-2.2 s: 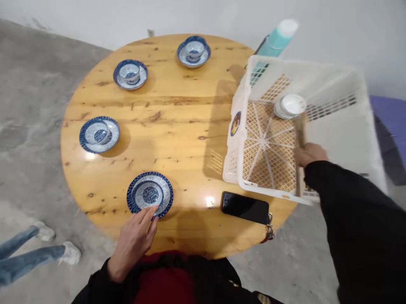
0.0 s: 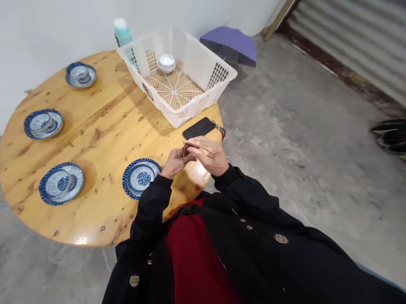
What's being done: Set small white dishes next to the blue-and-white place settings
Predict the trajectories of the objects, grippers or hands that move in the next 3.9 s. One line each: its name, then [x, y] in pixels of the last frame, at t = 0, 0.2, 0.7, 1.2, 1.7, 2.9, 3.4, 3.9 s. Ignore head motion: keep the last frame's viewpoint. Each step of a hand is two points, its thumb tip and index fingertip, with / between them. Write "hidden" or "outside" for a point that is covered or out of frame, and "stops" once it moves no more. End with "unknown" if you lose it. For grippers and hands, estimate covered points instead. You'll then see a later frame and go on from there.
bundle of wooden chopsticks: [185, 150] [187, 150] [181, 154] [181, 153] [184, 153] [159, 173] [175, 42] [190, 84]
left hand: [201, 154]/[192, 158] [202, 155]/[193, 158] [192, 156]/[184, 162] [192, 155]/[188, 162] [193, 155]/[189, 161] [166, 164]/[174, 167] [192, 62]/[187, 74] [162, 113]/[161, 120]
right hand: [189, 149]/[181, 147] [189, 150]/[182, 145] [179, 154]/[177, 160] [183, 154]/[181, 151] [187, 151]/[184, 152] [153, 149]/[161, 154] outside/[160, 9] [171, 75]/[172, 79]

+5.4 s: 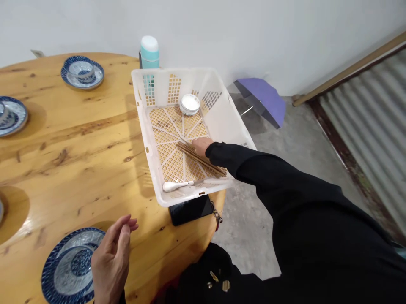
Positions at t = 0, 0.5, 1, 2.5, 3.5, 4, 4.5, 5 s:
small white dish: [190, 102] [188, 104] [189, 104] [56, 236] [88, 154] [87, 155] [79, 174] [139, 278]
right hand: [193, 150]/[194, 147] [193, 104]/[195, 108] [191, 108]/[193, 104] [78, 226]/[78, 216] [100, 157]/[100, 155] [96, 156]/[103, 155] [109, 179]/[106, 181] [158, 265]/[160, 254]

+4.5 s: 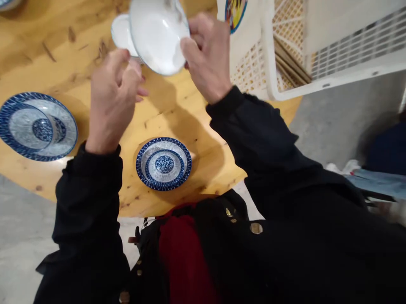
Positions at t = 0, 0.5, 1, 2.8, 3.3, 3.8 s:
small white dish: [159, 32] [216, 166] [210, 158] [209, 165] stops
small white dish: [122, 32] [122, 32] [122, 32] [122, 32] [131, 49] [127, 66]
left hand: [140, 70]/[147, 66] [216, 186]/[217, 176] [212, 181]/[211, 170] [169, 202]/[178, 187] [129, 198]/[141, 184] [121, 192]/[132, 179]
right hand: [192, 54]/[187, 57] [226, 164]/[222, 159] [221, 157]/[217, 149] [182, 87]/[179, 86] [144, 58]/[149, 67] [138, 66]/[141, 74]

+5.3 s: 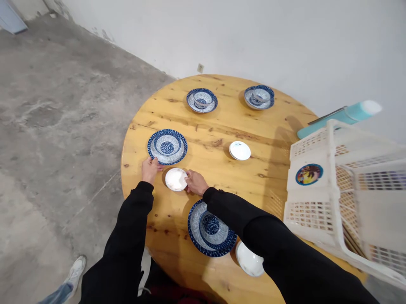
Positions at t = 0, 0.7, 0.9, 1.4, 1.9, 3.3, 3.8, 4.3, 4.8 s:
small white dish: [240, 150] [240, 150] [240, 150] [240, 150] [240, 150] [197, 279] [163, 245] [135, 216] [84, 143]
small white dish: hidden hidden hidden hidden hidden hidden hidden [138, 211] [94, 149]
left hand: [159, 156]/[158, 159] [157, 155]/[160, 156] [160, 165]/[162, 167] [166, 178]/[169, 178] unknown
right hand: [186, 179]/[182, 176] [187, 179]/[184, 176] [185, 180]/[183, 177] [186, 180]/[183, 177] [236, 157]/[232, 164] [204, 260]/[213, 264] unknown

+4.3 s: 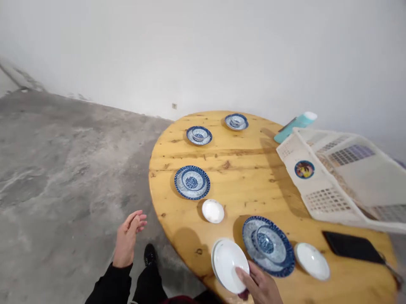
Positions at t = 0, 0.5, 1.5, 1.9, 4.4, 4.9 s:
small white dish: [231, 265] [152, 212] [165, 153] [174, 139] hidden [194, 150]
small white dish: [214, 260] [145, 209] [162, 149] [171, 137] [179, 137] [179, 138]
left hand: [141, 213]/[142, 213] [138, 204]/[149, 204] [162, 147]/[166, 153] [179, 131]/[179, 136] stops
right hand: [235, 263]/[234, 276] [158, 216]/[159, 220] [167, 160]/[165, 163] [173, 141]/[171, 146] unknown

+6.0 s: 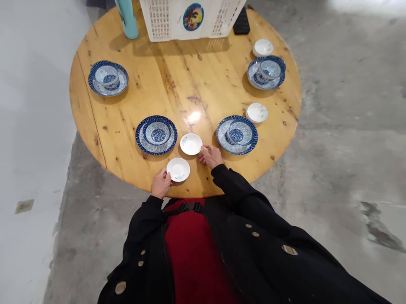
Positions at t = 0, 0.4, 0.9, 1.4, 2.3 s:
small white dish: [178, 170] [181, 175] [173, 181] [110, 178] [113, 129]
left hand: [170, 174]/[170, 176] [173, 180]/[175, 181] [164, 185]/[166, 186] [101, 182]/[104, 182] [101, 133]/[104, 132]
right hand: [199, 147]/[199, 149] [190, 172]/[189, 174] [181, 176]/[181, 180] [118, 176]/[123, 179] [119, 136]/[119, 135]

